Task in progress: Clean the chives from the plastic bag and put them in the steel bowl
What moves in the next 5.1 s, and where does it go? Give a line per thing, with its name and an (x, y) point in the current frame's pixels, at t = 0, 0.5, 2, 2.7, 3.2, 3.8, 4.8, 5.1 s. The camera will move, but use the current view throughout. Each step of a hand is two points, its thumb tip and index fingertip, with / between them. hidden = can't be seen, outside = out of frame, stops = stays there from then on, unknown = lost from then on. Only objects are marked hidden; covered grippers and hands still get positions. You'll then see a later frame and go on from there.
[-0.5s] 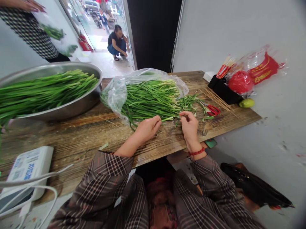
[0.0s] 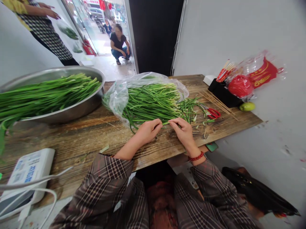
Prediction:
small bunch of chives: (160, 125) (161, 126) (157, 123) (156, 121) (160, 126) (152, 118) (157, 121) (154, 119)
left hand: (162, 126)/(161, 129) (165, 129)/(162, 131) (159, 126)/(157, 125) (158, 124)/(156, 125) (160, 127)/(163, 123) (156, 118)/(155, 123) (160, 123)/(160, 127) (158, 121)/(154, 127)
right hand: (171, 123)/(168, 124) (174, 121)/(173, 122) (169, 125)/(167, 123) (167, 128)/(165, 126) (169, 126)/(166, 124) (172, 124)/(170, 119) (174, 123)/(175, 118) (173, 123)/(175, 116)

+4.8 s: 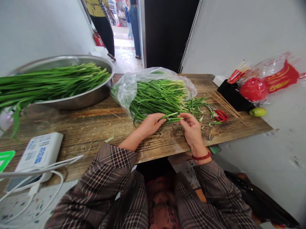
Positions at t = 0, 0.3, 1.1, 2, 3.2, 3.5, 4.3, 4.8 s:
small bunch of chives: (163, 117) (160, 114) (159, 113) (165, 117) (150, 105) stops
left hand: (165, 119)/(165, 123) (164, 117)/(160, 122) (162, 116)/(158, 121) (165, 121)/(165, 121) (158, 109)/(154, 109) (159, 109)/(158, 111) (159, 109)/(159, 111) (162, 107)/(163, 110)
right hand: (180, 121)/(181, 115) (179, 121)/(181, 113) (195, 113)/(191, 118) (179, 119)/(179, 116) (186, 135)/(181, 126) (201, 110)/(197, 110) (188, 116)/(187, 116) (186, 120)/(186, 118)

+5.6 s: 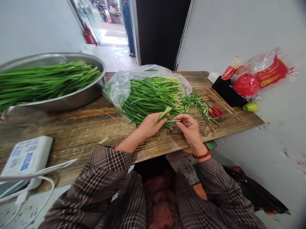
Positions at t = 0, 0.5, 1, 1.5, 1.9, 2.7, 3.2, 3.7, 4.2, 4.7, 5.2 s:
small bunch of chives: (162, 116) (162, 117) (164, 118) (163, 118) (164, 120) (160, 115) (161, 117) (164, 116) (165, 119) (154, 107) (154, 106)
left hand: (166, 119)/(169, 117) (165, 121)/(165, 121) (165, 123)/(162, 125) (163, 122)/(160, 123) (163, 124)/(162, 123) (162, 119)/(159, 121) (164, 120)/(161, 124) (166, 119)/(163, 123) (166, 122)/(165, 122) (157, 113)/(155, 113) unknown
right hand: (176, 122)/(177, 119) (170, 124)/(172, 115) (172, 123)/(174, 115) (184, 117)/(179, 116) (168, 121)/(167, 123) (178, 119)/(176, 115) (174, 118)/(172, 121) (176, 112)/(175, 116) (181, 118)/(182, 125) (178, 126)/(175, 125) (177, 124)/(175, 127)

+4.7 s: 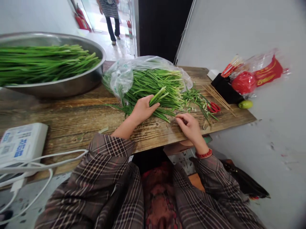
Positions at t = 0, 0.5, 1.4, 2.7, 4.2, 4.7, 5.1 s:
small bunch of chives: (156, 99) (155, 98) (154, 96) (158, 104) (140, 89) (156, 109) (139, 96)
right hand: (178, 119)/(175, 118) (177, 117)/(175, 120) (183, 116)/(180, 118) (181, 113)/(178, 110) (194, 104)/(190, 102) (185, 73)/(181, 72) (187, 81)/(183, 82)

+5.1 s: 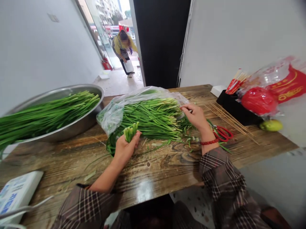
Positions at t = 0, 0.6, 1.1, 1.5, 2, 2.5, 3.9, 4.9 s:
small bunch of chives: (130, 134) (150, 140) (144, 133) (140, 134) (146, 136) (143, 131) (135, 133) (144, 130)
left hand: (139, 133)/(140, 134) (150, 138)/(153, 131) (149, 133)/(147, 139) (147, 133)/(143, 139) (149, 135)/(152, 129) (149, 132)/(145, 141) (143, 130)/(143, 131) (149, 132)/(148, 138)
right hand: (183, 108)/(179, 109) (154, 133)/(158, 136) (182, 106)/(180, 117) (170, 117)/(169, 118) (158, 130)/(155, 130) (171, 115)/(169, 123) (168, 124)/(170, 123) (168, 121)/(169, 126)

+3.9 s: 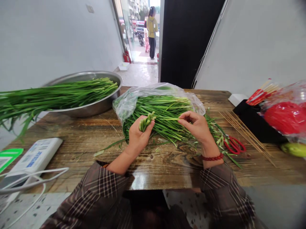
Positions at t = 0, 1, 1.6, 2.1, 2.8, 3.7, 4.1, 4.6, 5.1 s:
small bunch of chives: (145, 123) (154, 123) (158, 126) (153, 123) (159, 130) (159, 125) (155, 123) (158, 126) (157, 125)
left hand: (153, 121)/(153, 123) (158, 125)/(156, 131) (163, 131)/(160, 134) (159, 126)/(158, 126) (161, 130)/(163, 126) (162, 128)/(158, 133) (160, 126)/(156, 133) (163, 129)/(161, 130) (163, 129)/(161, 133)
right hand: (178, 121)/(180, 121) (180, 118)/(179, 123) (168, 126)/(168, 129) (180, 123)/(181, 127) (168, 128)/(165, 129) (170, 127)/(167, 117) (178, 119)/(176, 119) (167, 124)/(166, 126) (166, 130)/(164, 121)

